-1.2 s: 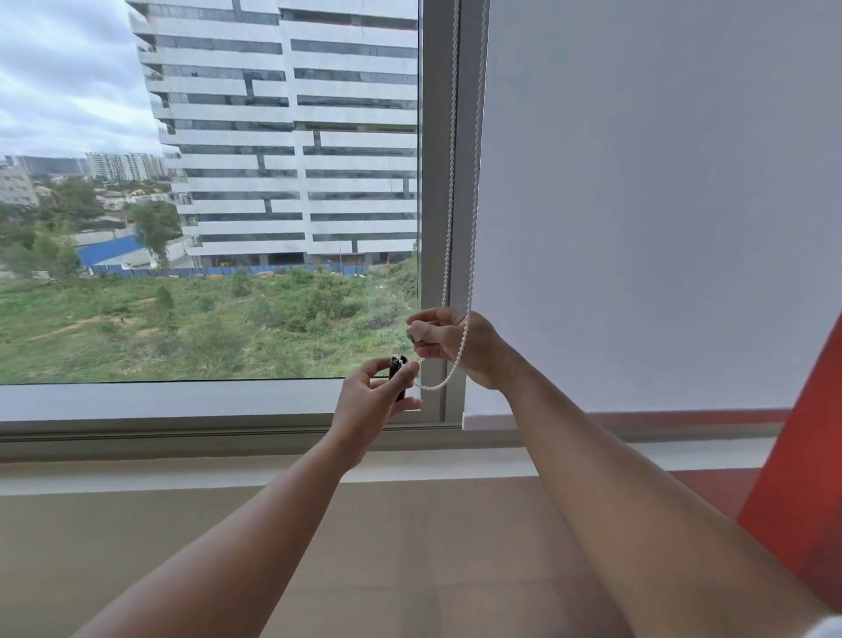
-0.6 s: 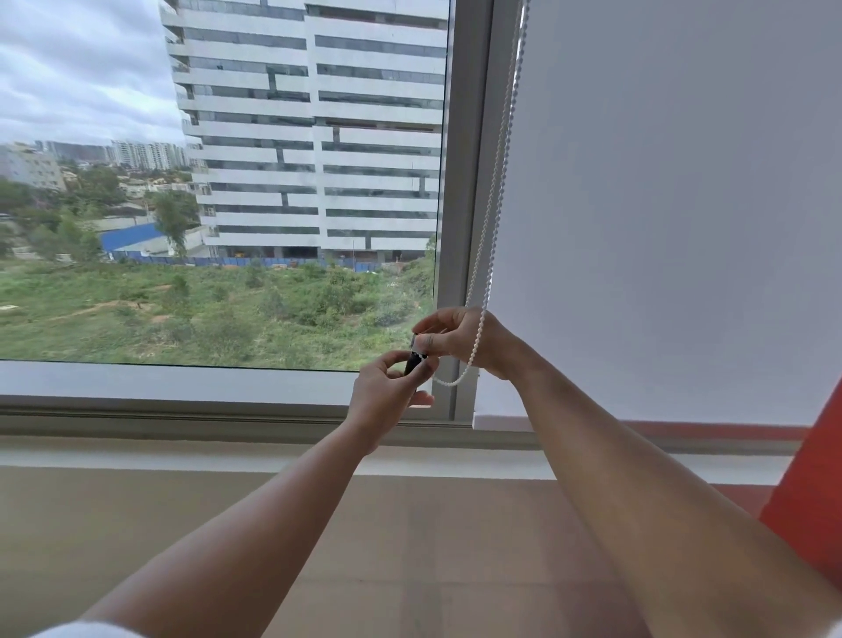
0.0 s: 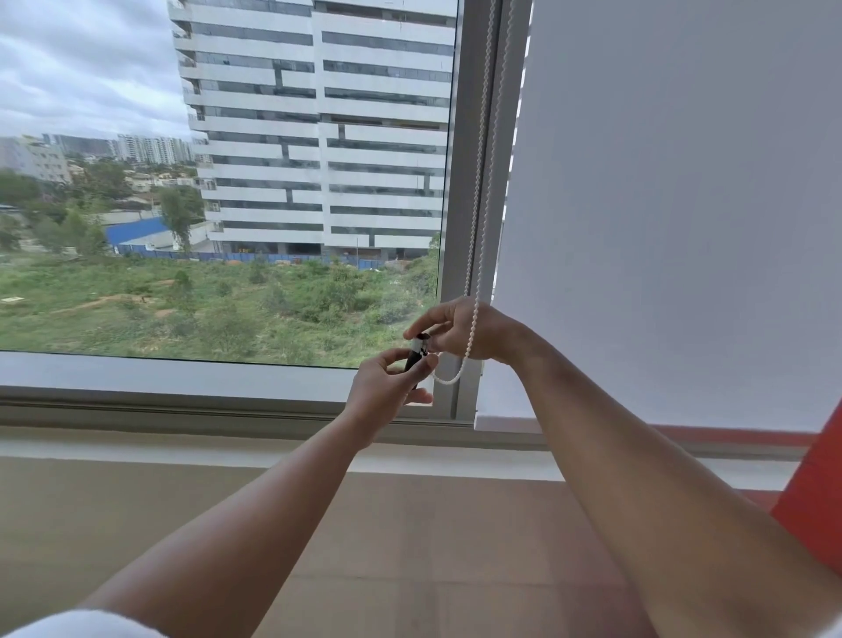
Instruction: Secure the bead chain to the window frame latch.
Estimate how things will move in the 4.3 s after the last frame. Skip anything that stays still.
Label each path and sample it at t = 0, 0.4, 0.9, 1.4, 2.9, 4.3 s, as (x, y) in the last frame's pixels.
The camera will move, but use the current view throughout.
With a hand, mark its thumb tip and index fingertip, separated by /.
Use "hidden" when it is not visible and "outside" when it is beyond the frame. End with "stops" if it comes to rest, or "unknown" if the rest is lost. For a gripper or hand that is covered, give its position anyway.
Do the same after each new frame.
white bead chain loop: (483, 217) (497, 216) (496, 212) (504, 206) (480, 212) (470, 218)
small black chain latch: (414, 359) (417, 358) (416, 360) (430, 368) (449, 417) (449, 420)
left hand: (439, 357)/(427, 359) (433, 358)/(421, 349) (424, 361)/(415, 349) (440, 364)/(446, 360) (453, 414)/(458, 403) (455, 404)/(455, 391)
right hand: (429, 344)/(408, 336) (419, 348)/(413, 339) (419, 342)/(414, 331) (432, 342)/(427, 332) (445, 391)/(448, 389) (464, 393)/(453, 400)

